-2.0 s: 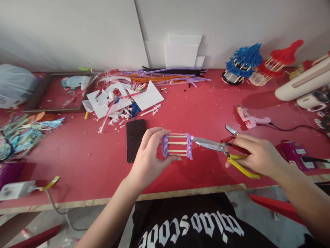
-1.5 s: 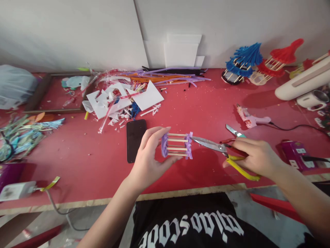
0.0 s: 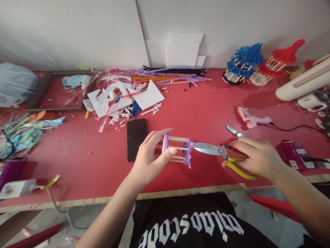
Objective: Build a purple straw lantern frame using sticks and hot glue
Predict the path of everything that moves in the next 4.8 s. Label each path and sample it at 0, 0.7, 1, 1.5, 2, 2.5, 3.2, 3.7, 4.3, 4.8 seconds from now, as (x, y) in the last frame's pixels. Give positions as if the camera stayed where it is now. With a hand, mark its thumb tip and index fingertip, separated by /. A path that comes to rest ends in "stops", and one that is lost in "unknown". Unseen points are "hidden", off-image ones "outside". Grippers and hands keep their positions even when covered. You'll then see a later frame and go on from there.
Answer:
purple lantern frame with wooden sticks: (177, 149) (176, 149) (176, 150) (177, 150) (181, 143) (181, 145) (178, 143) (178, 145) (178, 147) (180, 149)
scissors with red and yellow handles: (224, 152) (223, 153) (222, 152) (220, 153) (225, 149) (223, 149) (223, 151) (223, 152) (230, 138) (205, 120)
left hand: (177, 147)/(172, 132) (169, 133)/(167, 148) (170, 134)/(166, 150) (172, 135)/(166, 149) (180, 151)/(172, 128) (178, 154)/(170, 133) (173, 143)/(170, 132) (172, 143)/(168, 133) (164, 137)/(171, 135) (168, 139)/(175, 134)
right hand: (225, 157)/(234, 152) (222, 159)/(231, 152) (223, 158)/(232, 151) (220, 159)/(233, 152) (222, 156)/(232, 151) (220, 157)/(233, 156) (220, 160)/(224, 151) (221, 159)/(231, 155) (226, 146)/(236, 146) (205, 124)/(218, 123)

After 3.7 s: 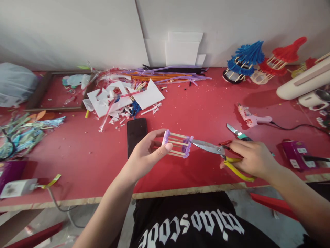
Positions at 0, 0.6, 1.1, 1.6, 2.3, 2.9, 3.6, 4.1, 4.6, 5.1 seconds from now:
purple lantern frame with wooden sticks: (177, 144) (178, 146) (180, 148) (174, 146) (184, 149) (181, 150) stops
scissors with red and yellow handles: (223, 152) (230, 137) (205, 119) (203, 117) (206, 109) (208, 106) (205, 139) (219, 144) (222, 94) (217, 91)
left hand: (172, 143)/(168, 132) (164, 136)/(171, 134) (167, 138)/(175, 134) (173, 159)/(176, 141) (182, 156)/(178, 142) (186, 173)/(162, 132) (171, 122)/(172, 121) (156, 121)/(161, 126) (139, 99)/(136, 91) (125, 94)/(124, 99)
right hand: (220, 158)/(231, 154) (226, 145)/(236, 145) (205, 124)/(218, 123) (203, 124)/(215, 121) (203, 118)/(214, 117) (201, 115)/(212, 118) (200, 149)/(203, 144) (229, 152)/(211, 150) (220, 94)/(217, 111) (210, 98)/(219, 102)

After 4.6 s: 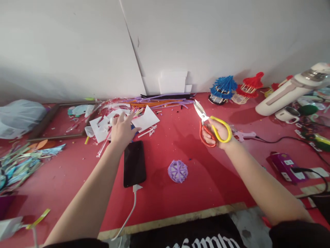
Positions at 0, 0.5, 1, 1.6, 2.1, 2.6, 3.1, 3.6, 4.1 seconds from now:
black smartphone: (135, 163) (135, 163) (135, 162) (129, 162) (132, 162) (131, 169) (133, 164) (135, 164) (136, 164)
left hand: (138, 124)/(136, 117) (126, 121)/(125, 125) (145, 158)/(125, 152) (137, 153)/(125, 149) (119, 158)/(129, 152) (121, 161)/(132, 159) (111, 151)/(129, 149) unknown
right hand: (207, 117)/(207, 131) (202, 118)/(210, 121) (202, 121)/(208, 122) (213, 138)/(212, 136) (218, 154)/(214, 157) (220, 153)/(216, 156) (222, 153)/(218, 156) (220, 155)/(217, 156) (181, 113)/(181, 112)

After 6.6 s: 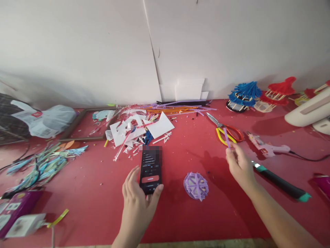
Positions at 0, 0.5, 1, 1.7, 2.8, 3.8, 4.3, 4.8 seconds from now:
purple lantern frame with wooden sticks: (196, 186) (196, 186) (196, 186) (196, 186) (190, 164) (190, 175) (191, 178) (193, 182)
long purple straw strip: (235, 160) (233, 158) (234, 160) (236, 156) (235, 168) (221, 182) (219, 181) (219, 185)
left hand: (157, 183)/(139, 168) (154, 173)/(145, 157) (160, 182)/(154, 162) (196, 202)/(172, 169) (201, 172)/(192, 159) (203, 181)/(192, 162) (199, 179)/(194, 164) (198, 183)/(197, 168)
right hand: (226, 151)/(223, 145) (228, 151)/(224, 148) (228, 151)/(226, 149) (228, 152)/(224, 151) (222, 159)/(219, 157) (212, 179)/(204, 181) (211, 182)/(202, 184) (212, 186)/(209, 189)

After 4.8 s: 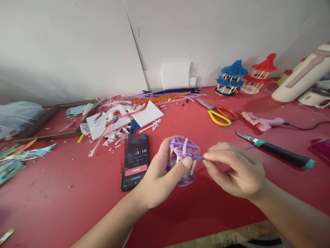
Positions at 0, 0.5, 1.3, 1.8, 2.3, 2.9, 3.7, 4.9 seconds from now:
purple lantern frame with wooden sticks: (184, 158) (183, 159) (183, 156) (178, 150) (185, 159) (189, 169) (191, 174) (193, 153)
long purple straw strip: (217, 156) (216, 157) (216, 157) (212, 155) (215, 160) (217, 165) (215, 167) (218, 152)
left hand: (191, 157)/(188, 145) (184, 153)/(187, 142) (189, 157)/(184, 141) (184, 158)/(177, 133) (187, 176)/(188, 140) (187, 194)/(195, 148) (185, 178)/(200, 147) (180, 147)/(181, 141)
right hand: (209, 160)/(204, 159) (209, 160)/(204, 160) (217, 136)/(215, 148) (207, 157)/(203, 154) (207, 160)/(206, 161) (210, 172)/(208, 167) (212, 178)/(207, 176) (207, 164)/(205, 165)

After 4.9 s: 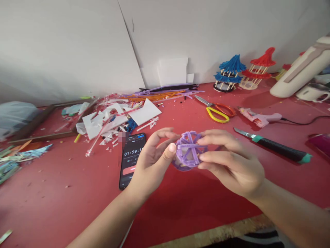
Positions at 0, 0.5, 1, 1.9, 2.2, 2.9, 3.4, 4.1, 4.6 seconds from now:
purple lantern frame with wooden sticks: (189, 150) (186, 145) (188, 144) (186, 143) (186, 142) (184, 144) (179, 142) (182, 150) (178, 152)
long purple straw strip: (214, 149) (212, 147) (214, 147) (215, 149) (214, 146) (213, 151) (204, 146) (208, 157) (204, 157)
left hand: (176, 144)/(177, 138) (179, 157)/(180, 139) (182, 158)/(178, 138) (185, 158)/(179, 136) (181, 154)/(176, 133) (185, 161)/(174, 132) (180, 152)/(170, 130) (201, 180)/(181, 134) (192, 167)/(179, 136)
right hand: (203, 161)/(201, 162) (200, 157)/(198, 157) (201, 156)/(200, 156) (197, 159)/(196, 154) (200, 157)/(197, 155) (204, 160)/(196, 160) (203, 147)/(200, 145) (199, 163)/(197, 167) (202, 160)/(197, 156)

